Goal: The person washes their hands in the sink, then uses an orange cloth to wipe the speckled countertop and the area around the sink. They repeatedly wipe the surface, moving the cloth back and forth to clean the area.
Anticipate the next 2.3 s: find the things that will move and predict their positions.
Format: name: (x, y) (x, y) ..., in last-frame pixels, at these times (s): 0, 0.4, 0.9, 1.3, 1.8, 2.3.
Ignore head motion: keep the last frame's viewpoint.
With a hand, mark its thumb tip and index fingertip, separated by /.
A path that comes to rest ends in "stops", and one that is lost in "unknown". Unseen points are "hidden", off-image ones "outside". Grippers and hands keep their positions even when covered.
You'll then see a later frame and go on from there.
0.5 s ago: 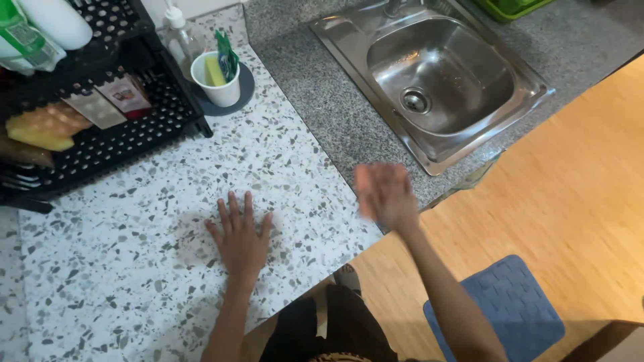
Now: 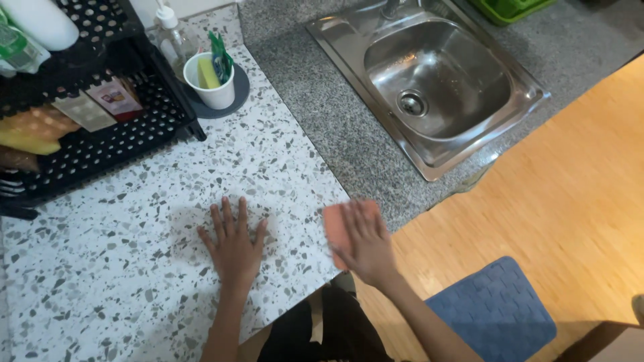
orange cloth: (349, 231) (364, 173) (416, 180) (415, 168) (483, 132) (503, 113)
right hand: (332, 241)/(344, 203) (356, 167)/(355, 166) (440, 175)/(421, 171) (393, 168)/(409, 146) (464, 132)/(475, 114) (487, 106)/(484, 112)

